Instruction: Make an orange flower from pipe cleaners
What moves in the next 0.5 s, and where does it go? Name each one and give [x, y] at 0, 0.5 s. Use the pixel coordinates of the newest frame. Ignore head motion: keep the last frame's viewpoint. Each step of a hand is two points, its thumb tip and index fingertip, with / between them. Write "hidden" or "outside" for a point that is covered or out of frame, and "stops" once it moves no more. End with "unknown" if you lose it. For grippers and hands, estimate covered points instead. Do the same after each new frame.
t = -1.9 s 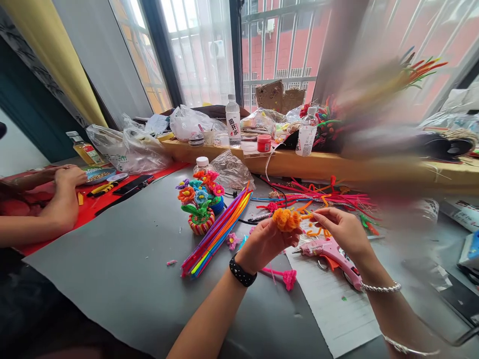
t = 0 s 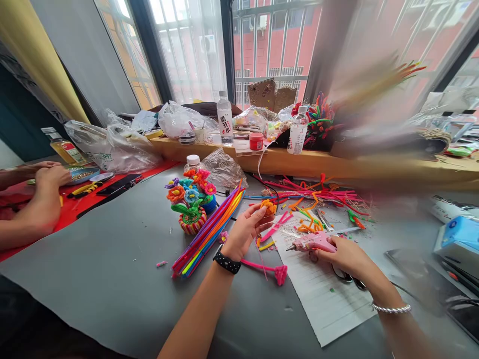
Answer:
pink hot glue gun: [322, 242] [334, 191]
right hand: [315, 248]/[328, 254] [329, 207]/[339, 207]

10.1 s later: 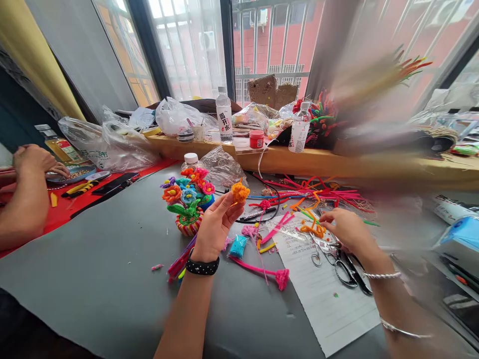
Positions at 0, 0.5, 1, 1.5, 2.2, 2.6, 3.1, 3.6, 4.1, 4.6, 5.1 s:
orange pipe cleaner flower: [239, 191] [248, 195] [254, 198] [264, 203] [280, 217] [281, 217] [280, 217] [280, 216] [283, 216] [287, 213] [282, 213]
small orange pipe cleaner petal: hidden hidden [314, 216] [323, 214] [292, 212] [291, 215] [290, 215] [295, 213] [295, 211] [295, 209] [295, 207]
left hand: [232, 195]/[235, 192] [242, 198]/[244, 196] [248, 200]/[249, 198] [257, 204]/[261, 202] [275, 216]/[276, 215] [276, 216]/[277, 214] [277, 218]/[277, 215] [277, 216]/[277, 214] [279, 220]/[279, 215] [278, 226]/[284, 213] [275, 214]/[275, 204]
right hand: [323, 221]/[319, 224] [317, 223]/[313, 225] [316, 210]/[310, 202] [324, 207]/[316, 196] [307, 214]/[299, 212] [303, 219]/[296, 219] [302, 221]/[293, 220] [298, 220]/[294, 201] [298, 213]/[296, 213] [299, 206]/[293, 207] [294, 212]/[292, 209]

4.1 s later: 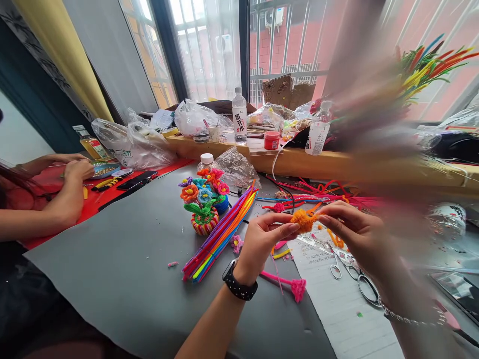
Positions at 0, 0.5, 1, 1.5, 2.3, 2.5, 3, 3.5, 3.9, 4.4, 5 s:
orange pipe cleaner flower: [302, 221] [307, 219] [302, 219] [301, 220] [298, 218] [295, 211] [296, 211] [302, 210] [325, 202] [295, 213] [295, 213]
small orange pipe cleaner petal: [316, 217] [317, 215] [316, 213] [315, 212] [308, 205] [307, 204] [295, 199] [300, 197] [327, 187] [293, 200] [294, 200]
left hand: [299, 226]/[297, 221] [297, 232]/[306, 220] [295, 219]/[293, 209] [300, 223]/[298, 219] [298, 222]/[295, 213] [291, 216]/[292, 211] [298, 219]/[296, 213] [297, 223]/[290, 210] [283, 222]/[285, 214] [295, 223]/[293, 206] [293, 223]/[294, 212]
right hand: [319, 220]/[317, 219] [322, 212]/[313, 213] [316, 218]/[312, 215] [326, 208]/[317, 205] [313, 212]/[309, 208] [318, 209]/[312, 199] [306, 216]/[300, 210] [312, 213]/[308, 208] [335, 205]/[332, 199] [304, 219]/[301, 212] [302, 221]/[302, 213]

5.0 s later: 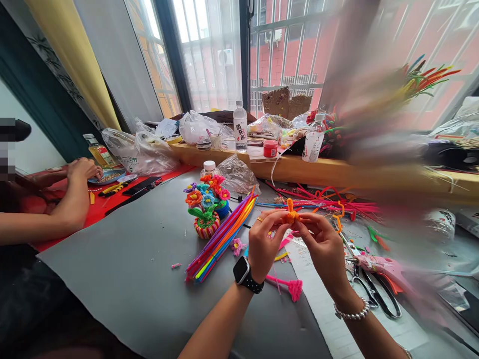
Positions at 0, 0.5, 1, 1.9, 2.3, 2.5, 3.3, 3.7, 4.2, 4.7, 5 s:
orange pipe cleaner flower: [291, 216] [290, 217] [299, 227] [301, 227] [298, 224] [302, 223] [315, 231] [333, 244] [358, 261] [367, 254] [320, 230]
small orange pipe cleaner petal: [290, 204] [292, 206] [307, 217] [309, 217] [312, 220] [316, 218] [335, 225] [358, 235] [376, 244] [348, 228] [338, 221]
left hand: [289, 226]/[290, 215] [293, 224]/[293, 218] [303, 234]/[301, 225] [303, 235]/[298, 220] [294, 233]/[298, 213] [300, 238]/[299, 213] [255, 205]/[256, 224] [271, 212]/[271, 214] [270, 210]/[269, 223] [279, 234]/[274, 241] [281, 220]/[281, 220]
right hand: [298, 224]/[298, 217] [297, 224]/[299, 220] [314, 222]/[310, 216] [309, 222]/[307, 215] [297, 232]/[296, 221] [302, 232]/[300, 218] [319, 240]/[315, 222] [334, 251]/[327, 230] [358, 257]/[347, 242] [370, 259]/[355, 238] [323, 238]/[317, 220]

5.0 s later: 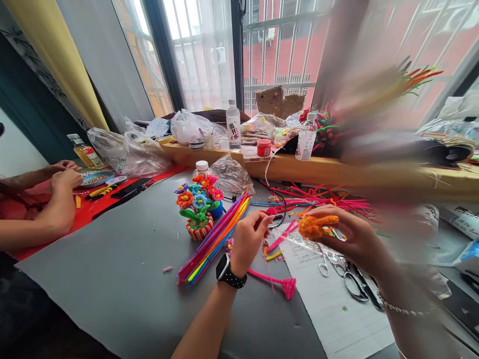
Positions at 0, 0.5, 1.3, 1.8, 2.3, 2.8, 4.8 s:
orange pipe cleaner flower: [311, 228] [299, 234] [282, 219] [282, 222] [280, 223] [281, 222] [272, 220]
small orange pipe cleaner petal: [329, 219] [300, 222] [271, 207] [271, 209] [270, 209] [273, 209] hidden
left hand: [274, 219]/[274, 220] [300, 245]/[299, 226] [280, 224]/[284, 211] [278, 227]/[285, 211] [276, 229]/[285, 212] [279, 230]/[283, 213] [277, 226]/[267, 211]
right hand: [314, 236]/[308, 219] [298, 241]/[297, 235] [292, 231]/[292, 243] [286, 233]/[290, 245] [284, 233]/[293, 248] [284, 232]/[291, 246] [375, 191]/[368, 188]

